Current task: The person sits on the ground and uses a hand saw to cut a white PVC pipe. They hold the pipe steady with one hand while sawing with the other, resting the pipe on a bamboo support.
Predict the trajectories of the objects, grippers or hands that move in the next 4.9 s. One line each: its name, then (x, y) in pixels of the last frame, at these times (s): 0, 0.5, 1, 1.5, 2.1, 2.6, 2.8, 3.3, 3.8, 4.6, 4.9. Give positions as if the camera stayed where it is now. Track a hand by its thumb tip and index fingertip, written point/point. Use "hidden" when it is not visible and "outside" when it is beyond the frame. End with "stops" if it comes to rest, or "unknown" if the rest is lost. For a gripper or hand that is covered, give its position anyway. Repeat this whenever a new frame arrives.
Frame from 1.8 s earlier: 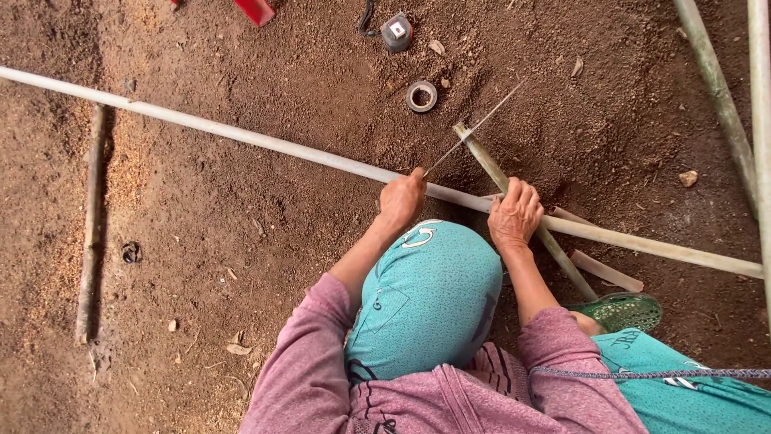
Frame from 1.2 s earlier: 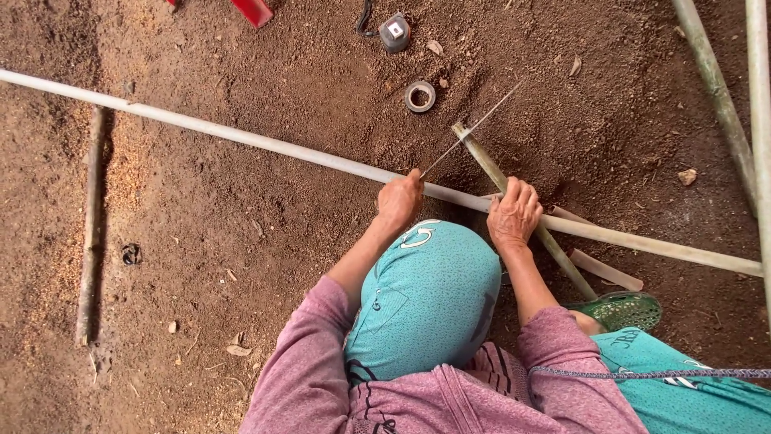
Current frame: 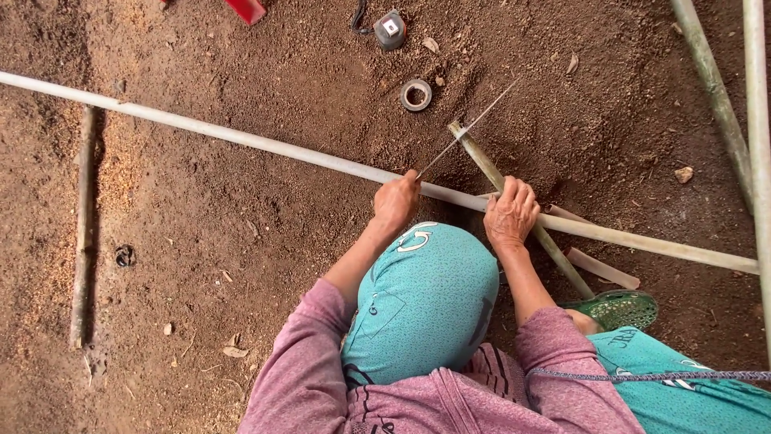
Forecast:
thin hacksaw blade: (465, 130) (473, 124) (477, 119) (476, 119) (475, 122) (463, 134) (466, 135) (463, 123) (469, 131) (470, 130) (457, 143)
left hand: (416, 182)/(414, 188) (423, 173)/(420, 180) (429, 170)/(427, 176) (427, 170)/(424, 176) (428, 170)/(424, 176) (419, 179)/(414, 183) (424, 183)/(420, 188) (429, 172)/(427, 178) (428, 176)/(424, 180) (429, 177)/(423, 182) (421, 187)/(415, 192)

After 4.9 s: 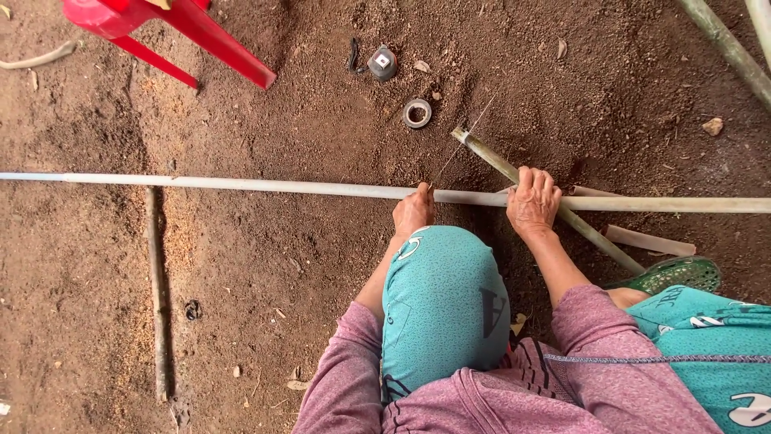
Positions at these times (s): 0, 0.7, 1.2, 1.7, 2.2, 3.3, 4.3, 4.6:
thin hacksaw blade: (461, 143) (467, 133) (469, 129) (469, 129) (460, 139) (457, 144) (445, 166) (455, 151)
left hand: (433, 192)/(429, 198) (436, 176)/(434, 184) (439, 176)/(435, 182) (439, 178)/(434, 187) (433, 184)/(429, 192) (428, 191)/(424, 198) (419, 216)/(416, 219) (427, 203)/(421, 210)

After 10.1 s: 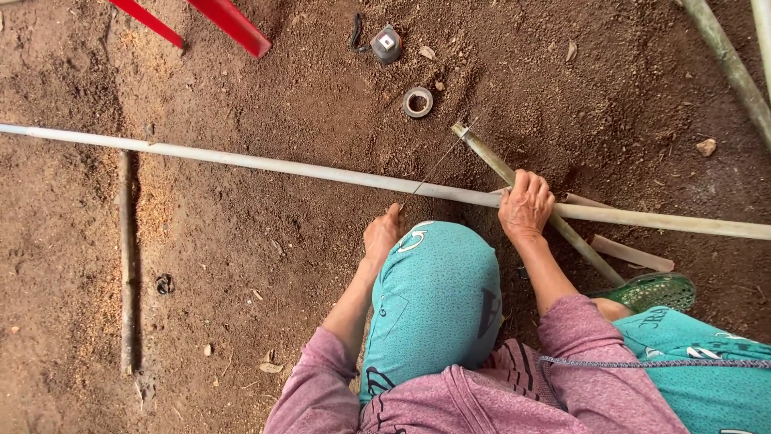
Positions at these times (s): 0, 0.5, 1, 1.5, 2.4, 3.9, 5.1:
thin hacksaw blade: (438, 164) (440, 163) (443, 159) (457, 147) (450, 152) (459, 142) (452, 148)
left hand: (404, 214)/(399, 220) (404, 211)/(402, 215) (410, 209)/(406, 215) (421, 199)/(416, 205) (414, 199)/(411, 204) (424, 191)/(419, 197) (418, 197)/(414, 203)

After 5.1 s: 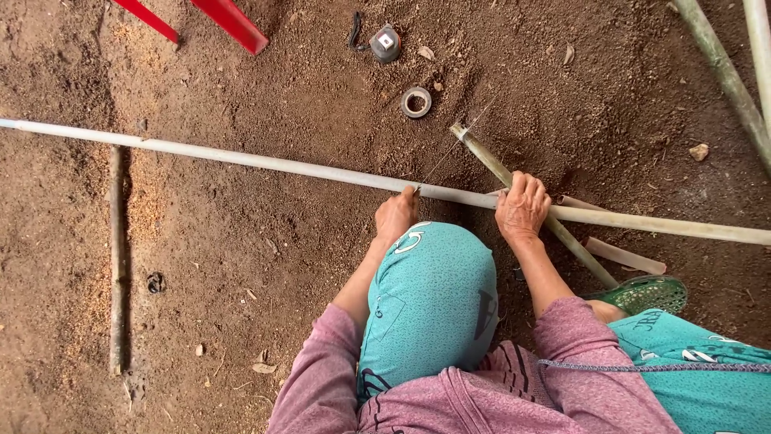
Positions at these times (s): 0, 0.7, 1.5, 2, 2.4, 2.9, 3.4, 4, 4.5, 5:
thin hacksaw blade: (453, 148) (461, 139) (450, 154) (461, 138) (448, 153) (441, 162) (441, 162) (441, 163) (451, 151) (459, 143)
left hand: (419, 196)/(413, 203) (427, 187)/(422, 194) (412, 203)/(409, 210) (424, 193)/(419, 199) (412, 204)/(407, 208) (405, 213)/(402, 218) (407, 217)/(402, 218) (408, 214)/(405, 216) (416, 202)/(412, 207) (421, 195)/(417, 199)

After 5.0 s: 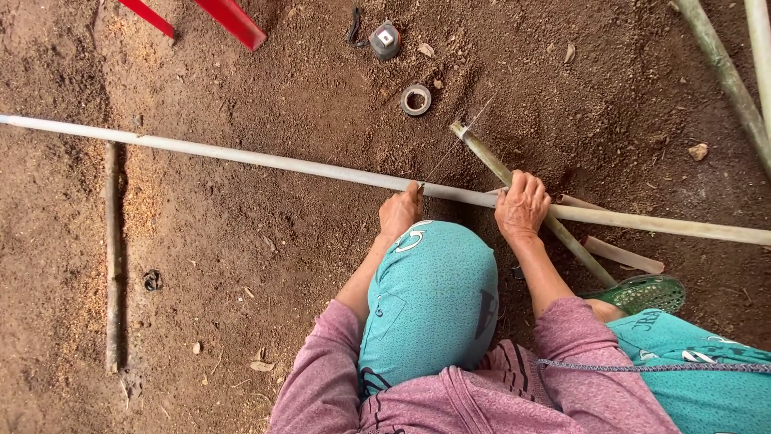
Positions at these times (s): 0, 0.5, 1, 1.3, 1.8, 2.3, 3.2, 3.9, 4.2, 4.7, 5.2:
thin hacksaw blade: (457, 142) (458, 140) (453, 147) (439, 162) (447, 151) (453, 148) (451, 148) (457, 143) (439, 161) (449, 154) (450, 148)
left hand: (419, 195)/(415, 198) (422, 191)/(418, 197) (417, 194)/(412, 199) (405, 212)/(401, 217) (412, 203)/(408, 208) (417, 201)/(412, 205) (412, 198)/(410, 203) (420, 195)/(416, 199) (406, 212)/(402, 216) (415, 211)/(411, 215) (415, 203)/(411, 210)

